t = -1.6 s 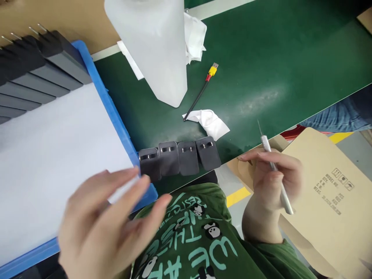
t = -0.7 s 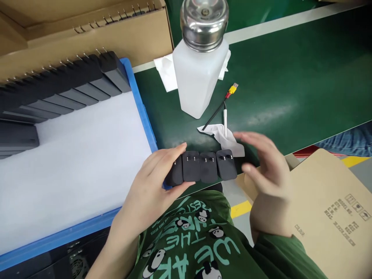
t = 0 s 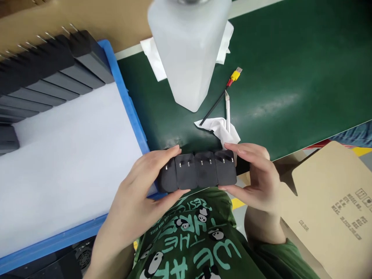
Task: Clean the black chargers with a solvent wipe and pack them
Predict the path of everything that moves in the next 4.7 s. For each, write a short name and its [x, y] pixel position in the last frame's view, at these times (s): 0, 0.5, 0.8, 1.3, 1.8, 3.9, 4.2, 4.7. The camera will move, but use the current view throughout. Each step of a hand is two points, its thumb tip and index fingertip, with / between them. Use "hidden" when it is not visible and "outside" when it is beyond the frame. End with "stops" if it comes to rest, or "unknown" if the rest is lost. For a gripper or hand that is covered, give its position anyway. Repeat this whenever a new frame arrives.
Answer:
bunch of three black chargers: [191, 171] [192, 170] [188, 173] [183, 176] stops
right hand: [218, 184]/[240, 152] [217, 187]/[236, 146] [205, 188]/[202, 150] unknown

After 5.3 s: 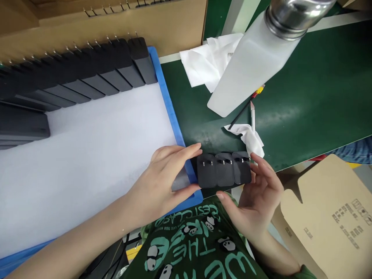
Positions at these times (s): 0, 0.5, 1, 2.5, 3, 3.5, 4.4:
cardboard box with hinged lid: [331, 217] [331, 217] [331, 217] [371, 186] [341, 118] [322, 112] [320, 91]
left hand: [196, 181]/[201, 146] [198, 182]/[202, 148] [212, 183]/[217, 160] [277, 193]/[316, 183] [315, 166]/[317, 152] [326, 174]/[327, 159] outside
right hand: [218, 189]/[258, 162] [218, 190]/[255, 166] [292, 207]/[352, 204] unknown

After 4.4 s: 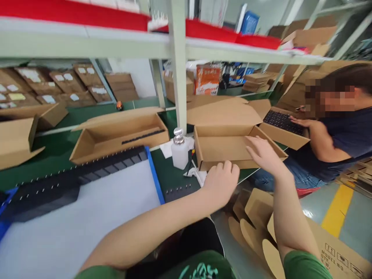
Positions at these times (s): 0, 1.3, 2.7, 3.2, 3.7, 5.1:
bunch of three black chargers: [179, 191] [181, 195] [182, 190] [183, 195] [211, 133] hidden
bunch of four black chargers: [46, 201] [46, 201] [46, 201] [46, 201] [46, 201] [54, 199]
left hand: [230, 180]/[233, 174] [176, 207]/[175, 187] [172, 210]/[171, 185] [164, 205]/[168, 183] [199, 185]/[205, 168] [29, 211]/[25, 197]
right hand: [246, 145]/[244, 138] [195, 203]/[191, 182] [177, 214]/[192, 177] [180, 204]/[191, 174] [209, 142]/[207, 121] [93, 219]/[80, 200]

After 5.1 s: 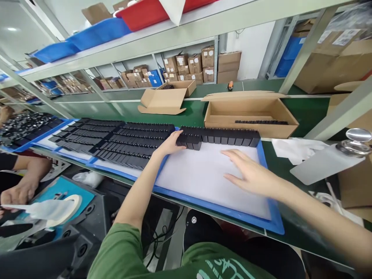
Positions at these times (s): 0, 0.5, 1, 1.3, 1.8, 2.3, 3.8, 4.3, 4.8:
bunch of four black chargers: [189, 140] [189, 141] [191, 142] [252, 172] [329, 230] [324, 221] stops
white cleaning wipe: [331, 203] [331, 203] [331, 203] [331, 203] [331, 203] [331, 203] [331, 203] [371, 225] outside
right hand: [226, 172]/[220, 153] [188, 145]/[191, 137] [198, 150]/[200, 139] [265, 186]/[267, 166] [337, 241]/[338, 214] [367, 229]/[362, 218] outside outside outside

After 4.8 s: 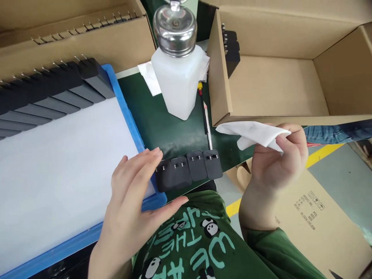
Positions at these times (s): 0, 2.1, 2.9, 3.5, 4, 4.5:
bunch of four black chargers: [189, 170] [189, 170] [189, 167] [208, 169] [200, 166] [188, 169]
white cleaning wipe: [255, 134] [304, 153] [299, 135] [227, 158] [233, 174] [239, 150]
left hand: [178, 189]/[163, 153] [224, 232]/[215, 245] [203, 199]/[203, 183] [210, 171]/[212, 147] [210, 170]/[212, 150] [210, 188]/[220, 181]
right hand: [272, 136]/[277, 134] [271, 156]/[288, 155] [280, 128]/[266, 121] [228, 156]/[218, 157] [233, 174]/[225, 178] [235, 150]/[228, 149]

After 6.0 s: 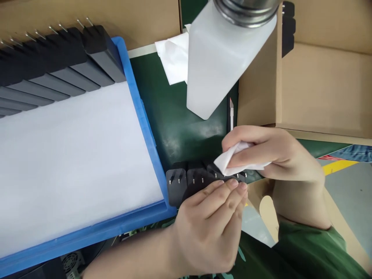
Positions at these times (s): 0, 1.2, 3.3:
bunch of four black chargers: [203, 180] [200, 180] [207, 187]
white cleaning wipe: [235, 159] [242, 165] hidden
left hand: [240, 204]/[247, 194] [238, 203]/[244, 198] [191, 203]/[196, 197]
right hand: [243, 154]/[230, 175] [245, 159]/[238, 176] unknown

